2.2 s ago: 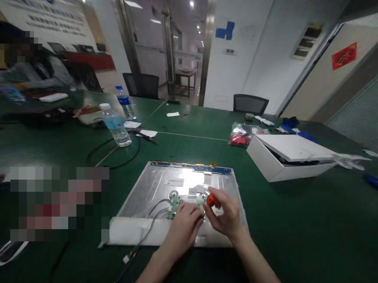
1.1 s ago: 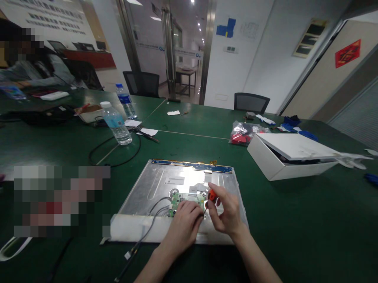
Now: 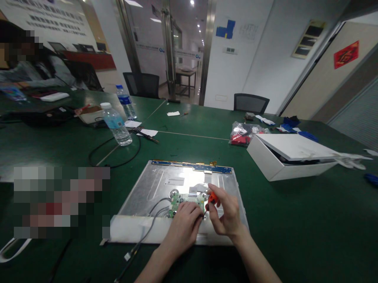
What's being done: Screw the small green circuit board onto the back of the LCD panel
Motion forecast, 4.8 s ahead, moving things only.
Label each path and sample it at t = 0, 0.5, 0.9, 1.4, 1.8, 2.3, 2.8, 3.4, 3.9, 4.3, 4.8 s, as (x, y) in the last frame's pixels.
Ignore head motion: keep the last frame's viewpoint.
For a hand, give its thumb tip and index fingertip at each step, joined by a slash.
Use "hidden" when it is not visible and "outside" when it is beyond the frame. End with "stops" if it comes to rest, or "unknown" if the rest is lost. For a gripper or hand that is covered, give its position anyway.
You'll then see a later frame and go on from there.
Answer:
right hand: (212, 207)/(208, 187) (210, 207)/(208, 187) (209, 200)/(208, 189) (211, 207)/(205, 197) (206, 211)/(207, 202) (213, 208)/(211, 202) (212, 206)/(207, 198) (205, 203)/(206, 195) (201, 205)/(206, 197) (201, 205)/(204, 197) (202, 203)/(205, 193)

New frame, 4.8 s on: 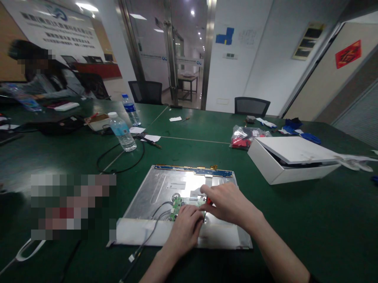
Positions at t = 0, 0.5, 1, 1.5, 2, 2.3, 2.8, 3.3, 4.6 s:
right hand: (202, 207)/(205, 197) (203, 207)/(206, 200) (204, 212)/(203, 203) (205, 211)/(204, 203) (201, 205)/(207, 200) (205, 211)/(202, 204) (207, 213)/(207, 205) (199, 212)/(206, 204) (199, 208)/(207, 203)

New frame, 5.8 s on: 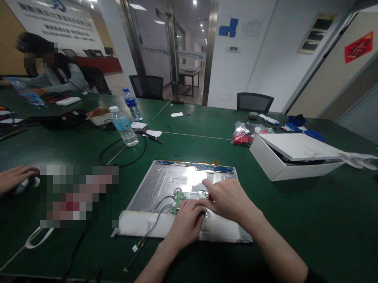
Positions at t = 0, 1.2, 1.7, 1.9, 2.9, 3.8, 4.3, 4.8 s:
right hand: (199, 199)/(206, 190) (204, 206)/(207, 196) (203, 204)/(208, 196) (207, 205)/(206, 198) (202, 206)/(207, 199) (201, 208)/(205, 197) (201, 203)/(208, 197) (202, 203)/(208, 198)

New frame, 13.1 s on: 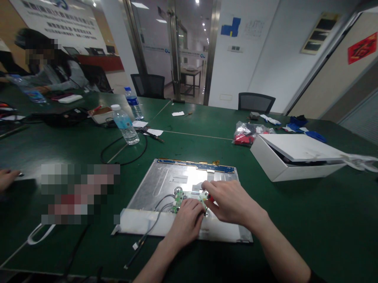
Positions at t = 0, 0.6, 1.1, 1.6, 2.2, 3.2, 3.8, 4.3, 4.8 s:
right hand: (209, 201)/(207, 195) (205, 203)/(207, 194) (211, 205)/(204, 192) (212, 204)/(204, 194) (209, 199)/(206, 191) (207, 204)/(207, 196) (212, 206)/(205, 198) stops

